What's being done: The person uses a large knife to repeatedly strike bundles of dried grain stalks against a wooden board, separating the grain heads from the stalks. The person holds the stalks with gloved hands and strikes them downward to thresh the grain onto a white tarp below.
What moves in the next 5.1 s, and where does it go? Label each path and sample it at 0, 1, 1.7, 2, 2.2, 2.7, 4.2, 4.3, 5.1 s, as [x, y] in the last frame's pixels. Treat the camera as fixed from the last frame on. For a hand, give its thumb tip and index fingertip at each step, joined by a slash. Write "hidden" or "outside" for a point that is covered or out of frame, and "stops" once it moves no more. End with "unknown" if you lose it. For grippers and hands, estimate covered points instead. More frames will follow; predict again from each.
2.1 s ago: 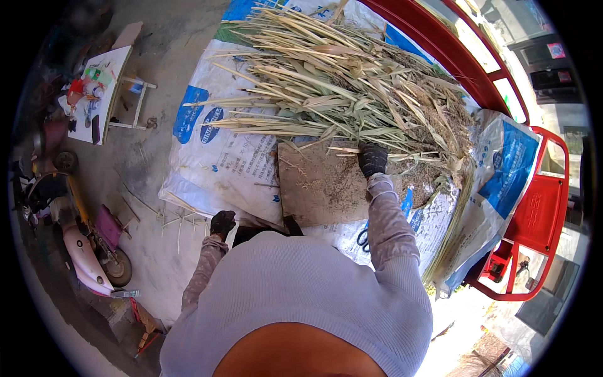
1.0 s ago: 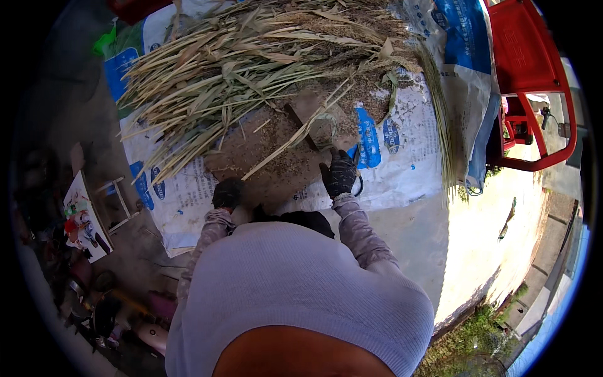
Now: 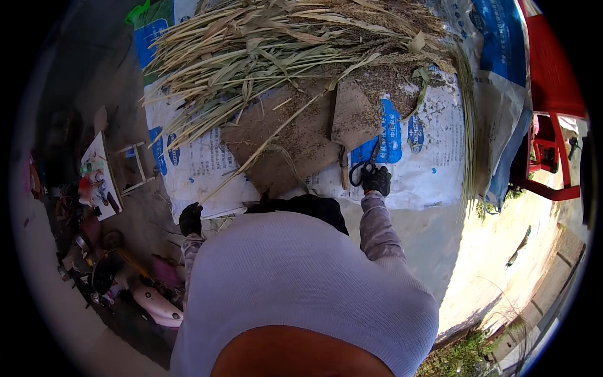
black-handled scissors: [366, 167] [277, 168] [260, 169] [255, 177] [268, 182] [292, 142] [272, 169] [273, 167] [304, 111]
dried grain stalk: [285, 125] [215, 149] [200, 156] [212, 134] stops
dried grain stalk: hidden hidden hidden hidden hidden hidden [227, 153] [228, 152] [253, 180]
left hand: [199, 207]/[196, 204] [204, 199]/[200, 196] [214, 214]/[211, 212] [212, 224]/[209, 223] [201, 246]/[200, 247] [204, 234]/[203, 235] [194, 206]/[194, 202] [194, 206]/[194, 202] [202, 254]/[202, 251]
right hand: [365, 171]/[379, 172] [272, 186]/[278, 173] [248, 184]/[259, 173] [256, 194]/[264, 186] [266, 192]/[269, 185] [278, 151]/[287, 154] [270, 186]/[271, 173] [269, 186]/[270, 172] [281, 122]/[287, 115]

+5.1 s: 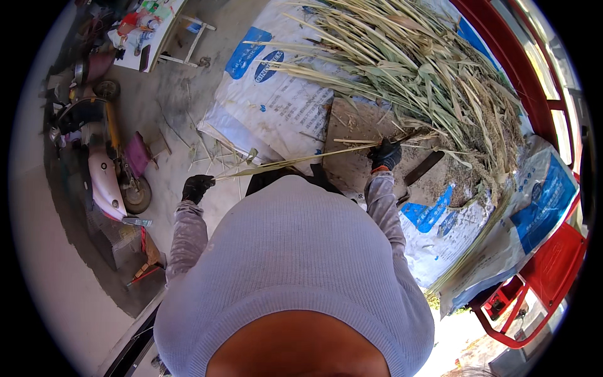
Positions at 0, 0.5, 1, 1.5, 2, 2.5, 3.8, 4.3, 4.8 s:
black-handled scissors: [399, 142] [407, 150] [325, 125] [301, 130] [404, 145] [446, 166] [438, 190] [439, 188] [422, 187]
dried grain stalk: [316, 156] [350, 162] [354, 157] [354, 157] [354, 157] [354, 157] hidden hidden hidden
bunch of dried grain stalks: hidden hidden hidden hidden [314, 135] [353, 155] [396, 170] [402, 181] [388, 184]
left hand: [211, 182]/[212, 179] [191, 168]/[193, 171] [197, 168]/[198, 171] [176, 205]/[176, 209] [252, 124]/[237, 102] [251, 137]/[244, 135] [349, 156]/[354, 147] [373, 173]/[378, 166] [370, 140]/[369, 133]
right hand: [384, 137]/[390, 136] [393, 146]/[397, 150] [331, 134]/[332, 123] [318, 134]/[316, 123] [411, 158]/[414, 139] [450, 176]/[456, 162] [424, 188]/[437, 192] [429, 185]/[427, 185] [411, 183]/[409, 184]

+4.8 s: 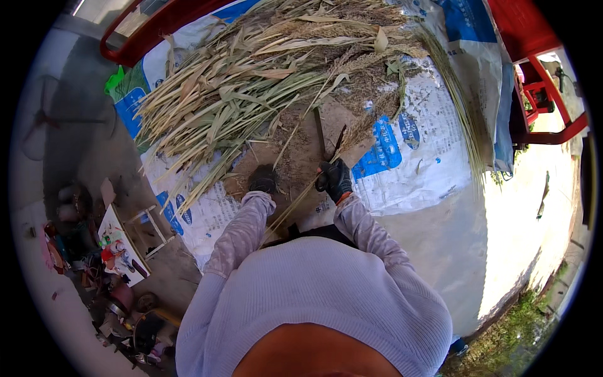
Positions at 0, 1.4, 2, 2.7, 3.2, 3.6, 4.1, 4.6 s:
black-handled scissors: [336, 153] [325, 150] [351, 132] [326, 142] hidden hidden hidden hidden
bunch of dried grain stalks: [311, 187] [306, 181] [321, 176] [298, 178] [298, 191] [301, 187] [306, 193] [313, 185]
leafy dried grain stalk: hidden hidden hidden [259, 159] [272, 199] [258, 212] [190, 314] hidden
left hand: [275, 172]/[271, 168] [184, 180]/[171, 169] [179, 183]/[163, 174] [210, 213]/[207, 208] [237, 255]/[235, 253] [204, 272]/[200, 275] [211, 324]/[213, 328] [216, 185]/[207, 177]
right hand: [324, 163]/[324, 165] [309, 156]/[315, 150] [337, 133]/[343, 128] [315, 147]/[316, 150] [314, 155]/[315, 158] [319, 150]/[321, 152] stops

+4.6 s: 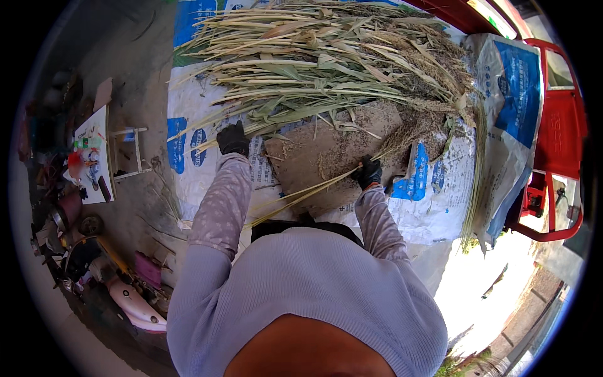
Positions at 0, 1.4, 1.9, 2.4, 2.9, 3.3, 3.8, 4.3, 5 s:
black-handled scissors: hidden hidden [378, 162] [271, 220] [248, 220] [288, 204] [348, 133] [359, 141] [359, 142]
bunch of dried grain stalks: [330, 182] [312, 178] [309, 181] [298, 189] [312, 180] [323, 177] [323, 177] [323, 174] [328, 175]
left hand: [246, 139]/[240, 126] [198, 258]/[197, 252] [206, 245]/[202, 237] [207, 244]/[206, 242] [216, 247]/[212, 250] [194, 255]/[183, 248] [264, 194]/[261, 188] [264, 211]/[262, 208] [172, 278]/[166, 275]
right hand: [364, 156]/[364, 159] [345, 149]/[345, 153] [364, 161]/[362, 166] [280, 236]/[276, 216] [253, 234]/[259, 227] [291, 217]/[290, 214] [348, 143]/[352, 136] [364, 151]/[367, 150] [363, 155]/[364, 155]

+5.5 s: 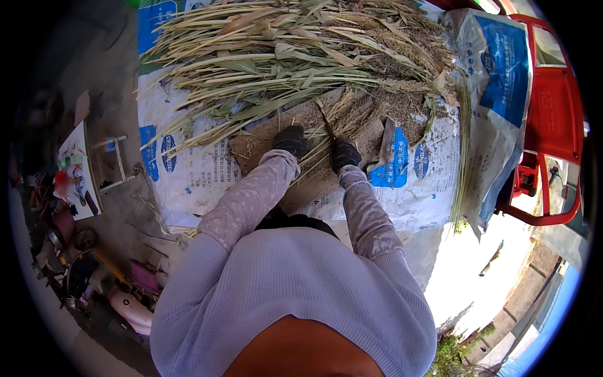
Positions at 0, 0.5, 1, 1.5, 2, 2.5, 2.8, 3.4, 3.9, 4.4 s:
black-handled scissors: [329, 128] [327, 128] [328, 127] [332, 129] [330, 131] [333, 142] [342, 144] [338, 132] stops
leafy dried grain stalk: hidden hidden hidden hidden [271, 138] [289, 162] [286, 158] [271, 165] hidden hidden
left hand: [306, 142]/[300, 134] [302, 138]/[301, 135] [218, 175]/[213, 171] [215, 160]/[207, 150] [185, 210]/[177, 212] [213, 235]/[213, 241] [219, 218]/[214, 225] [206, 223]/[200, 227] [170, 306]/[169, 311] [191, 163]/[184, 144]
right hand: [337, 145]/[337, 145] [334, 146]/[336, 146] [336, 144]/[337, 143] [337, 143]/[339, 142] [336, 146]/[337, 144] [335, 145]/[337, 145] [342, 155]/[347, 152] [342, 142]/[344, 143] stops

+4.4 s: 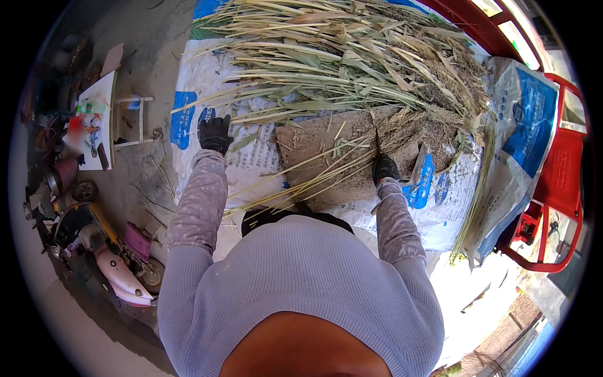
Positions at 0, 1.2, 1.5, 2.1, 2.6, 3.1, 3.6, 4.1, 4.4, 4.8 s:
black-handled scissors: [378, 144] [363, 167] [307, 181] [240, 201] [248, 202] [351, 169] [371, 161] [366, 151] [365, 149] [362, 147]
leafy dried grain stalk: hidden [300, 148] [299, 156] [290, 153] [312, 159] hidden hidden hidden hidden hidden
leafy dried grain stalk: hidden hidden hidden hidden hidden hidden [315, 150] [303, 157] [273, 174] [149, 254]
left hand: [231, 139]/[228, 118] [227, 201]/[222, 199] [231, 206]/[225, 200] [230, 208]/[225, 209] [224, 210]/[220, 211] [262, 145]/[253, 122] [240, 195]/[233, 199] [234, 209]/[228, 211] [196, 231]/[193, 230] [163, 255]/[159, 259]
right hand: [380, 159]/[381, 159] [360, 180]/[364, 169] [306, 199]/[311, 182] [241, 219]/[247, 207] [253, 214]/[259, 204] [341, 179]/[349, 173] [362, 165]/[365, 168] [360, 163]/[368, 161] [361, 160]/[367, 159] [358, 157]/[364, 158]

